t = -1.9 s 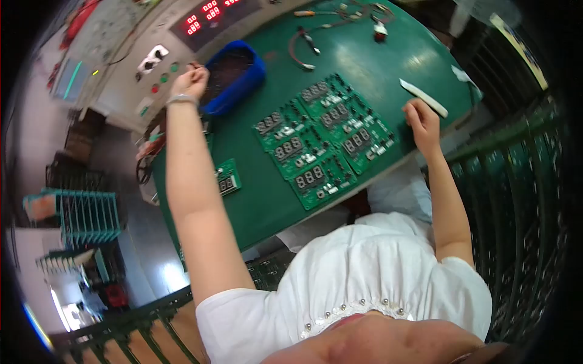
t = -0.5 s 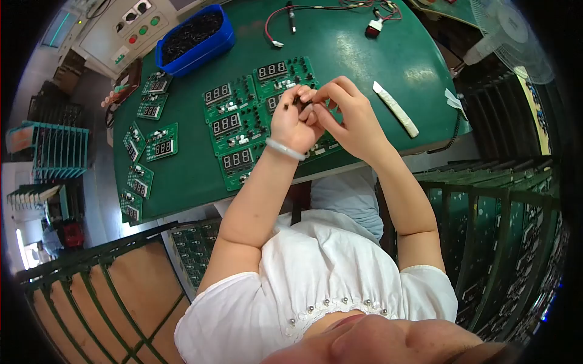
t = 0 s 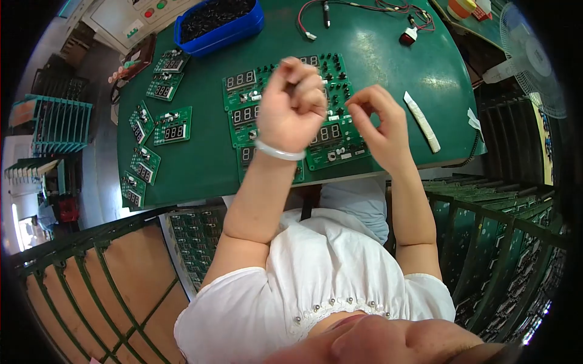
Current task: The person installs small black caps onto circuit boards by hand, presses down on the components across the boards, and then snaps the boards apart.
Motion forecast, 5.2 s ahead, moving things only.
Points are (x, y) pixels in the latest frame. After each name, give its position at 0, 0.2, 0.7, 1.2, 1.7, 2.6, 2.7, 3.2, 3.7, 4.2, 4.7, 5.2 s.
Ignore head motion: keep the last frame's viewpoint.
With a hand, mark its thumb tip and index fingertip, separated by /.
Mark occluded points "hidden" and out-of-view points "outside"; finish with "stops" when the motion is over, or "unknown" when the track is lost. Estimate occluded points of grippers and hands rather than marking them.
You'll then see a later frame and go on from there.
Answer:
handful of small black caps: (291, 89) (213, 110) (222, 125) (287, 117) (321, 124) hidden hidden hidden hidden hidden (323, 161) (322, 168)
left hand: (283, 60)/(285, 66) (199, 79)/(198, 81) (217, 112)/(216, 114) (280, 101)/(290, 98) (321, 98)/(338, 95) (347, 121)/(343, 119) (339, 123)/(335, 119) (335, 122)/(338, 120) (335, 120)/(338, 118) (340, 113)/(333, 108) (316, 134)/(344, 134) (315, 145)/(343, 130)
right hand: (354, 110)/(354, 105) (305, 136)/(302, 131) (282, 140)/(277, 136) (311, 112)/(309, 101) (355, 112)/(353, 101) (366, 122)/(367, 115) (364, 122)/(363, 117) (358, 125)/(358, 117) (361, 124)/(358, 117) (366, 129)/(357, 118) (363, 134)/(348, 123) (345, 170)/(341, 160)

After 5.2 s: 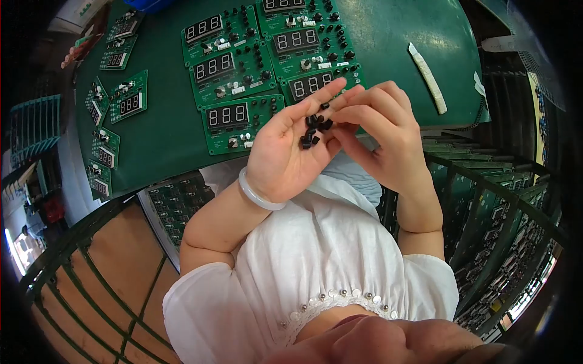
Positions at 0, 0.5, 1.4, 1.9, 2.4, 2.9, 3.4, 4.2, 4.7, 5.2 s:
handful of small black caps: (314, 129) (316, 135) hidden hidden hidden hidden hidden (335, 78) (333, 94) (317, 98)
left hand: (304, 99)/(341, 81) (308, 105)/(343, 88) (332, 107)/(325, 93) (347, 88)/(344, 81) (337, 82)/(338, 77) (332, 83)/(342, 74) (360, 80)/(345, 74) (333, 43)/(364, 52) (331, 52)/(369, 64) (314, 60)/(352, 62)
right hand: (344, 132)/(341, 119) (345, 127)/(345, 117) (354, 84)/(357, 81) (360, 83)/(363, 79) (366, 80)/(363, 72) (372, 81)/(366, 71) (369, 83)/(361, 70) (370, 76)/(373, 56) (365, 89)/(359, 80) (341, 64)/(338, 56)

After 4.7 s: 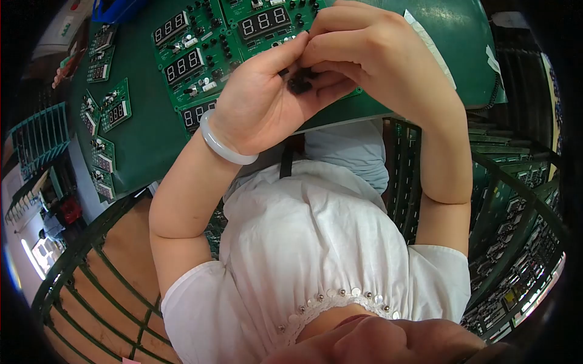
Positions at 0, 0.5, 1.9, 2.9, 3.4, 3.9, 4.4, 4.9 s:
handful of small black caps: (299, 80) (283, 87) hidden (145, 148) stops
small black cap: hidden (289, 48) (343, 67) (324, 71) hidden hidden hidden hidden
left hand: (291, 31)/(339, 37) (272, 43)/(321, 37) unknown
right hand: (338, 70)/(327, 59) (302, 43)/(297, 34) (354, 67)/(351, 60) (329, 76)/(330, 62) (333, 75)/(324, 66) (343, 76)/(325, 57) (294, 109)/(317, 46) (295, 114)/(315, 45)

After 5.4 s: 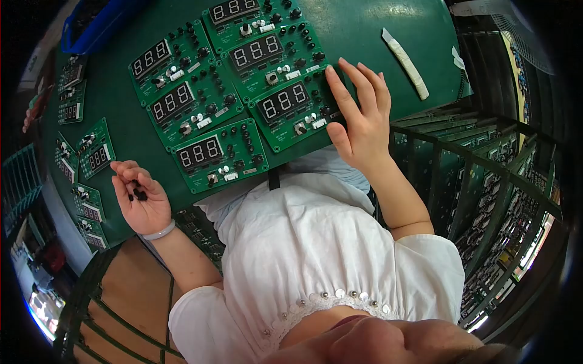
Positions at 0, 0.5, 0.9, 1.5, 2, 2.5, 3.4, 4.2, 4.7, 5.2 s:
right hand: (321, 122)/(330, 72) (313, 123)/(320, 76) (315, 125)/(314, 79) (326, 128)/(320, 93) (317, 113)/(312, 76) (299, 68)/(306, 26) (290, 68)/(292, 29) (297, 70)/(290, 34) (295, 74)/(289, 43) (308, 86)/(296, 56)

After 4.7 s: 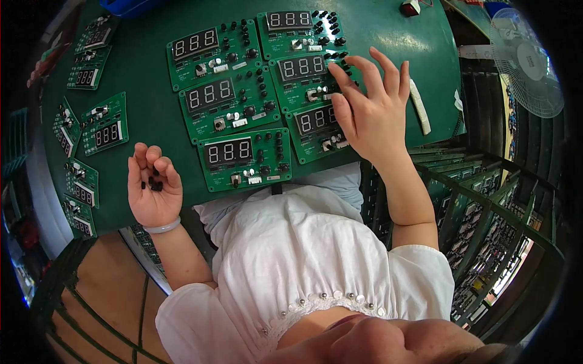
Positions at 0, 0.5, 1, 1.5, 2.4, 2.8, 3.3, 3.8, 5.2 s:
left hand: (127, 161)/(137, 142) (129, 162)/(137, 146) (129, 162)/(137, 148) (128, 163)/(137, 149) (127, 161)/(140, 143) (130, 162)/(140, 144) (127, 163)/(140, 145) (127, 164)/(138, 144) (125, 173)/(133, 181)
right hand: (336, 97)/(337, 69) (344, 110)/(340, 82) (333, 52)/(345, 16) (323, 42)/(335, 10) (320, 38)/(325, 10) (325, 39)/(322, 11) (328, 42)/(320, 24) (325, 47)/(322, 25) (233, 64)/(245, 20)

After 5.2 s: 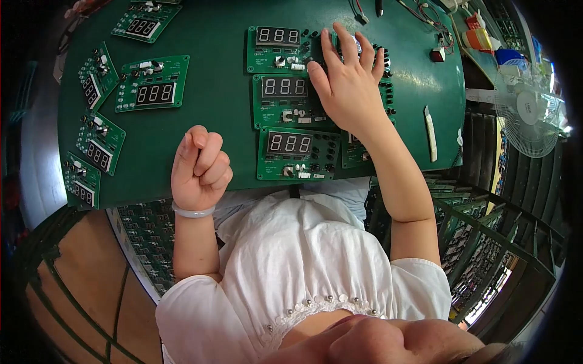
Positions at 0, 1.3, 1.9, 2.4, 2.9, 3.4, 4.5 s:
right hand: (311, 68)/(329, 34) (298, 62)/(311, 33) (305, 76)/(322, 40) (296, 79)/(313, 50) (352, 131)/(366, 96) (370, 166)/(376, 144) (382, 168)/(394, 158)

